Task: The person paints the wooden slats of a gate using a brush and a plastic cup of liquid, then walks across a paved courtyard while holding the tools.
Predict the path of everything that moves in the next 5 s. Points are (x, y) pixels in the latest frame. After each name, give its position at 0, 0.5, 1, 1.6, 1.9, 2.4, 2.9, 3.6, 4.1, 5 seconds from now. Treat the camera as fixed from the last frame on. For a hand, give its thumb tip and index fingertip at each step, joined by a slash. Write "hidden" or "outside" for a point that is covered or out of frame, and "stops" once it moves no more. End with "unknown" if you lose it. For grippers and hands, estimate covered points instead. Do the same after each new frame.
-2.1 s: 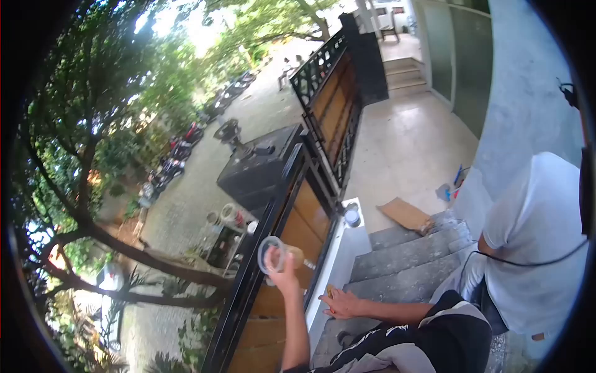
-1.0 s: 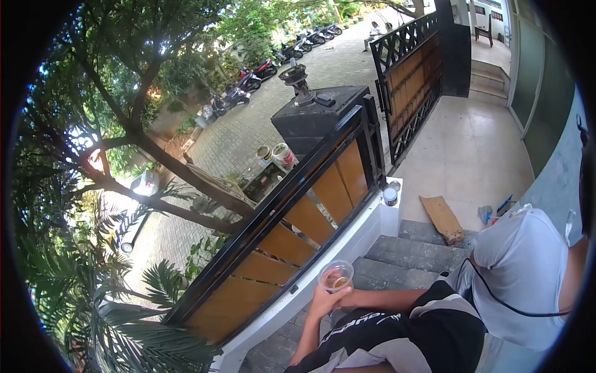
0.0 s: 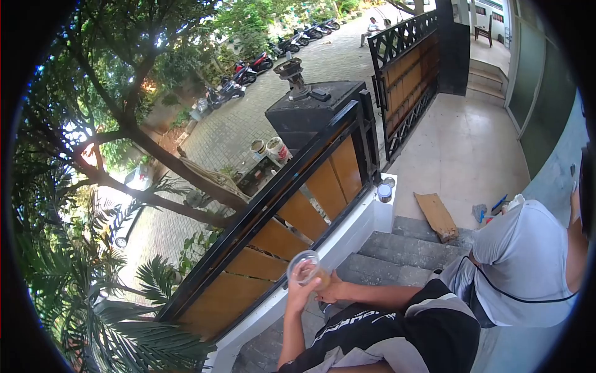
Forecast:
clear plastic cup: (308, 271) (235, 220) (230, 177) (256, 156) (261, 158) (260, 156) (260, 156) (260, 157) (260, 157) (255, 161)
paintbrush with orange-tipped handle: hidden (325, 259) (311, 248) (313, 215) (309, 210) (313, 222) (316, 219) (315, 216) (326, 227) (306, 213)
left hand: (321, 280)/(309, 261) (243, 224)/(233, 211) (235, 176)/(231, 170) (263, 155)/(255, 148) (267, 155)/(261, 148) (266, 156)/(260, 149) (266, 155)/(259, 148) (267, 155)/(259, 148) (266, 156)/(263, 151) (257, 158)/(253, 153)
right hand: (316, 297)/(309, 285) (317, 275)/(320, 259) (305, 251)/(313, 249) (325, 222)/(318, 217) (320, 217)/(313, 213) (322, 226)/(319, 226) (319, 222)/(316, 219) (323, 222)/(319, 218) (329, 226)/(327, 226) (309, 219)/(306, 216)

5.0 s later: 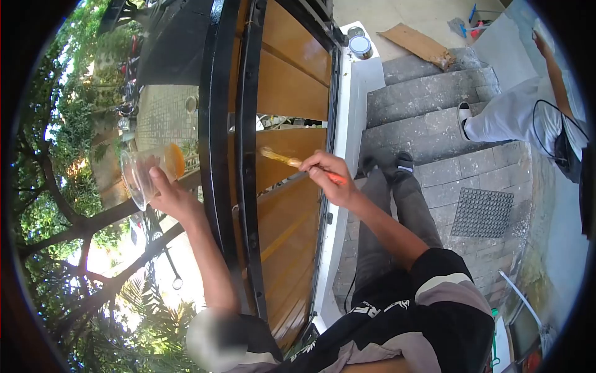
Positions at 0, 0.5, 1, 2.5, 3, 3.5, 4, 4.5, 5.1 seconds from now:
clear plastic cup: (152, 172) (152, 177) (153, 179) (143, 190) (135, 195) (142, 187) (141, 195) stops
paintbrush with orange-tipped handle: (300, 164) (296, 156) (305, 143) (337, 137) (324, 146) (290, 166) (299, 155) (336, 136) (293, 159)
left hand: (146, 171)/(143, 160) (150, 174)/(141, 169) (148, 180)/(141, 173) (137, 194)/(138, 179) (129, 201)/(127, 187) (135, 196)/(131, 182) stops
right hand: (311, 170)/(304, 169) (306, 164)/(296, 153) (316, 150)/(306, 143) (341, 147)/(339, 140) (326, 155)/(323, 145) (302, 182)/(294, 169) (306, 171)/(300, 159) (336, 143)/(334, 135) (301, 178)/(296, 162)

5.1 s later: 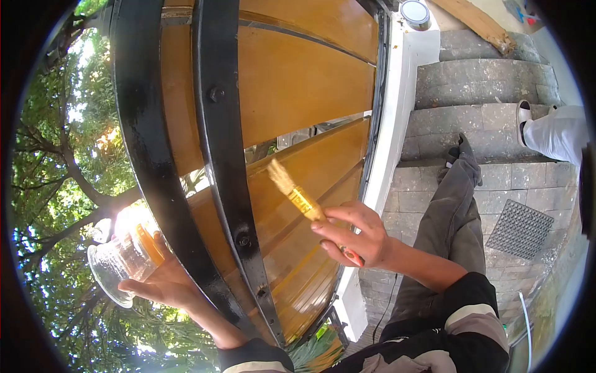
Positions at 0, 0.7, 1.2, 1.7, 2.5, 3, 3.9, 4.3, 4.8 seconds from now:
clear plastic cup: (125, 261) (121, 259) (130, 266) (119, 292) (163, 315) (176, 301) (177, 297) (177, 295) (175, 300)
paintbrush with orange-tipped handle: (314, 213) (330, 179) (443, 194) (75, 275) (138, 262) (149, 251) (152, 251) (156, 252) (159, 251)
left hand: (117, 286)/(117, 244) (115, 285)/(109, 238) (132, 272)/(114, 246) (112, 291)/(112, 283) (173, 327)/(153, 302) (187, 315)/(165, 288) (186, 310)/(171, 286) (184, 308)/(172, 284) (183, 312)/(165, 287)
right hand: (323, 238)/(316, 225) (338, 202)/(329, 188) (436, 211)/(440, 190) (93, 282)/(75, 273) (147, 265)/(136, 262) (156, 254)/(149, 253) (159, 252)/(151, 254) (161, 255)/(155, 252) (163, 253)/(157, 252)

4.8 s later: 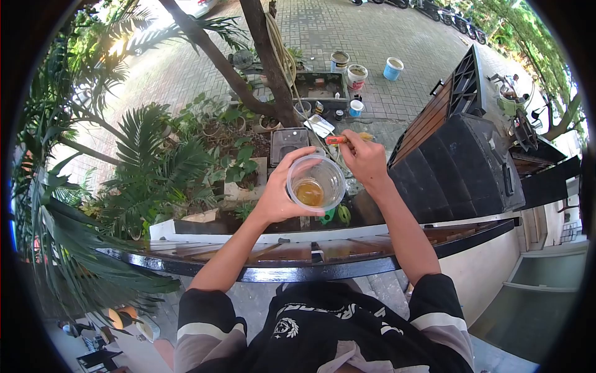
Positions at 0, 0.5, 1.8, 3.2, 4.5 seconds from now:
clear plastic cup: (315, 185) (316, 185) (317, 185) (297, 163) (340, 180)
paintbrush with orange-tipped handle: (347, 139) (344, 139) (348, 125) (354, 126) (420, 345)
left hand: (324, 216)/(316, 153) (323, 215)/(319, 165) (323, 214)/(320, 159) (314, 186)/(291, 140) (360, 191)/(339, 155)
right hand: (343, 143)/(345, 134) (341, 145)/(339, 135) (344, 135)/(344, 119) (355, 126)/(347, 129) (407, 351)/(426, 345)

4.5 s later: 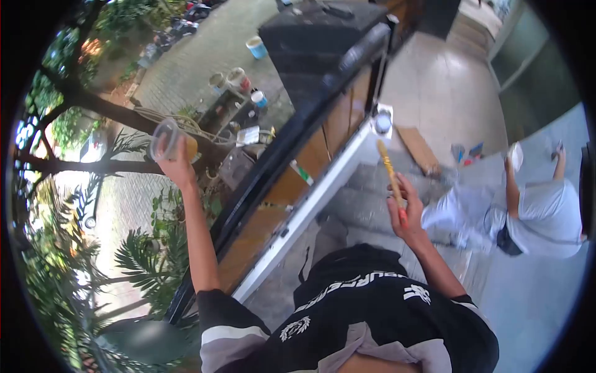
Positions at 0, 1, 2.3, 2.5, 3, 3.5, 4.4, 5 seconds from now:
clear plastic cup: (173, 143) (223, 103) (238, 101) (237, 101) (242, 100) (244, 100) (240, 103) (239, 106)
paintbrush with orange-tipped handle: (392, 180) (331, 149) (306, 185) (305, 182) (312, 191) (329, 176) (318, 157) (338, 142)
left hand: (184, 136)/(164, 134) (229, 98)/(221, 99) (247, 98)/(233, 93) (248, 100)/(233, 93) (251, 97)/(238, 91) (256, 100)/(241, 91) (252, 103)/(236, 94) (250, 106)/(236, 99)
right hand: (389, 197)/(397, 174) (332, 155)/(333, 145) (303, 198)/(307, 185) (302, 194)/(305, 182) (311, 195)/(313, 190) (335, 181)/(333, 174) (329, 158)/(321, 150) (345, 145)/(337, 137)

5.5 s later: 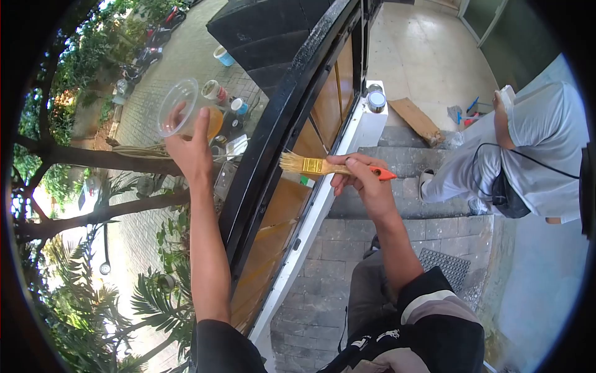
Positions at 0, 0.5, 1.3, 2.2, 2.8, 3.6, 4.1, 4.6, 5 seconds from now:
clear plastic cup: (190, 114) (187, 108) (188, 117) (188, 129) (189, 132) (191, 130) stops
paintbrush with orange-tipped handle: (333, 168) (326, 144) (363, 107) (363, 46) (391, 24) (381, 17) (385, 17) (387, 21) (371, 38)
left hand: (205, 109)/(185, 105) (199, 105)/(180, 101) (199, 115)/(176, 108) (186, 129)/(179, 121) (188, 132)/(177, 123) (192, 129)/(178, 123) (196, 126)/(179, 121) (197, 131)/(181, 125) (198, 126)/(181, 119)
right hand: (351, 159)/(328, 160) (340, 134)/(320, 140) (380, 101)/(361, 100) (374, 45)/(361, 42) (401, 24)/(390, 20) (388, 15)/(377, 14) (392, 14)/(384, 13) (386, 25)/(381, 22) (377, 40)/(368, 37)

